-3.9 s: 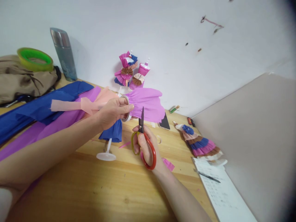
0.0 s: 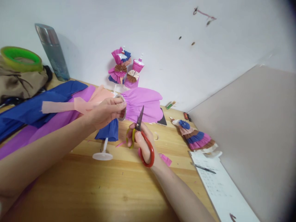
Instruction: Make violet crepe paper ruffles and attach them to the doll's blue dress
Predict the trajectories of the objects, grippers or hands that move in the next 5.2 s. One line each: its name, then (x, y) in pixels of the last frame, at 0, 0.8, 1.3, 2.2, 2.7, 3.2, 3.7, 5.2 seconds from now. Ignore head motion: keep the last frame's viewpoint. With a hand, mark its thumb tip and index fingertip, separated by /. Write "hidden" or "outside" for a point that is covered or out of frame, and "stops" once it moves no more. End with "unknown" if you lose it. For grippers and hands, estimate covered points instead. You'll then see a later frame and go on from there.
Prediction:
left hand: (131, 104)/(122, 111) (132, 107)/(123, 115) (133, 108)/(123, 116) (132, 106)/(124, 114) (131, 106)/(124, 113) (131, 105)/(124, 113) (131, 108)/(124, 115) (135, 112)/(122, 119)
right hand: (135, 132)/(130, 128) (135, 131)/(130, 128) (136, 130)/(131, 128) (134, 130)/(130, 131) (133, 130)/(131, 131) (131, 129)/(130, 132) (134, 133)/(130, 131) (136, 132)/(132, 135)

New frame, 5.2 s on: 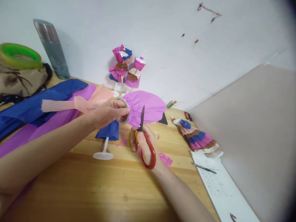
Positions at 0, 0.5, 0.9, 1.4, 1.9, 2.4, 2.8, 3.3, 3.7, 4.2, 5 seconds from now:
gathered violet crepe paper ruffle: (144, 108) (144, 108) (143, 108) (139, 106) (139, 105) (141, 107) (140, 107) (141, 108) (141, 107) (141, 107) (137, 104)
left hand: (136, 112)/(124, 119) (136, 111)/(124, 118) (136, 111)/(124, 118) (134, 109)/(125, 116) (132, 110)/(125, 113) (132, 111)/(125, 113) (130, 107)/(122, 112) (133, 111)/(124, 114) (133, 113)/(124, 114) (133, 112)/(125, 113) (132, 110)/(124, 110)

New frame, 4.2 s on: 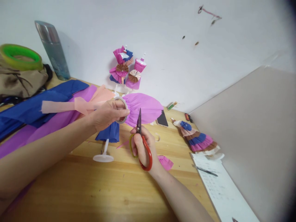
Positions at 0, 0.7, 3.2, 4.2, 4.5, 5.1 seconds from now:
left hand: (134, 114)/(126, 115) (133, 112)/(125, 112) (133, 119)/(125, 117) (131, 117)/(122, 115) (129, 118)/(123, 117) (128, 121)/(122, 120)

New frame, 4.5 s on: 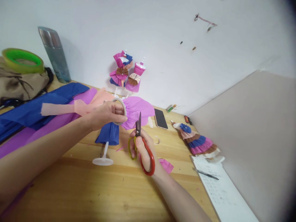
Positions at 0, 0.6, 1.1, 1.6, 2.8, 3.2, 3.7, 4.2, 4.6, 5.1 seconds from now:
gathered violet crepe paper ruffle: (137, 112) (140, 113) (141, 114) (140, 115) (137, 115) (137, 116) (140, 117) (139, 116) (137, 117) (139, 119)
left hand: (129, 120)/(123, 120) (128, 123)/(122, 123) (129, 124)/(123, 123) (127, 123)/(122, 122) (132, 118)/(122, 124) (130, 121)/(121, 125) (131, 121)/(121, 123) (131, 120)/(122, 122) (130, 123)/(122, 123) (129, 127)/(125, 126)

